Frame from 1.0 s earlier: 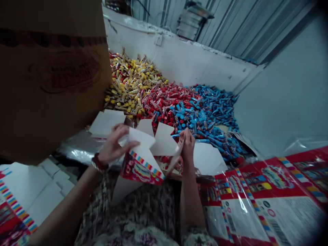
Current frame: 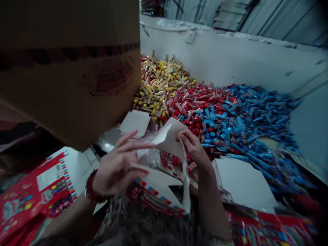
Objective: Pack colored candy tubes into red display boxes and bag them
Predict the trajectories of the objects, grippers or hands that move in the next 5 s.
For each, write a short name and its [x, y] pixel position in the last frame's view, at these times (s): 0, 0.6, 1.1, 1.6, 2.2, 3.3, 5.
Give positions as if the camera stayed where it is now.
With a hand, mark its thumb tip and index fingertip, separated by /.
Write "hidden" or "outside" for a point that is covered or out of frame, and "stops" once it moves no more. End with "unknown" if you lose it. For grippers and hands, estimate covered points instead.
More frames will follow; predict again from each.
red and white display box: [160, 171] [151, 151] [166, 164] [169, 202] [160, 180] [169, 168] [166, 176]
left hand: [148, 167]/[144, 172] [191, 179]/[198, 182] [137, 133]/[146, 119] unknown
right hand: [181, 135]/[179, 141] [187, 148]/[185, 128] [201, 148]/[192, 145] [190, 160]/[183, 163] [184, 181]/[196, 157] [177, 188]/[173, 180] [162, 193]/[162, 170]

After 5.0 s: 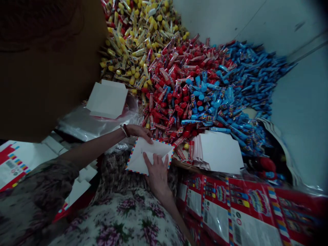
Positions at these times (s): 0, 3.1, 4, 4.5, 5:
red and white display box: [150, 157] [156, 125] stops
red cardboard insert with white back: [108, 99] [108, 99] [93, 81] [75, 59] [133, 100]
right hand: [146, 172]/[145, 152] [190, 113]/[184, 108] [162, 146]/[155, 140] [154, 131]/[154, 120] [156, 108]/[161, 84]

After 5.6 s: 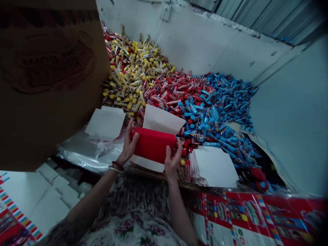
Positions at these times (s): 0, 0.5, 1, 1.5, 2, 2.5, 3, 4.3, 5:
red cardboard insert with white back: [153, 145] [152, 156] [153, 157] [149, 155] stops
left hand: [139, 134]/[133, 120] [145, 143]/[147, 138] [150, 149]/[152, 141] [152, 149]/[154, 140] [152, 154]/[153, 146] [154, 159]/[155, 148] [153, 156]/[156, 149] [165, 116]/[167, 112] [165, 106]/[166, 106]
right hand: [168, 147]/[177, 138] [167, 150]/[168, 147] [165, 149]/[165, 146] [160, 157]/[159, 150] [156, 155]/[155, 150] unknown

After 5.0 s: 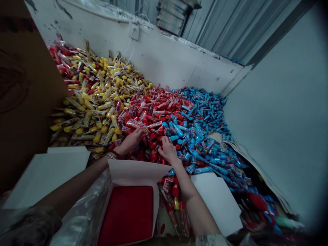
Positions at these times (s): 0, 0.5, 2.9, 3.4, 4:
red candy tube: hidden hidden [99, 202] [113, 196] [114, 189]
bunch of red candy tubes: [159, 144] [157, 138] [149, 213] [138, 206] [128, 200]
left hand: [144, 134]/[145, 133] [147, 144]/[152, 144] [99, 208]/[95, 201] [102, 212]/[111, 205] [108, 199]/[114, 201]
right hand: [160, 147]/[160, 141] [160, 139]/[156, 134] [152, 203]/[155, 195] [137, 192]/[141, 186] [125, 189]/[131, 183]

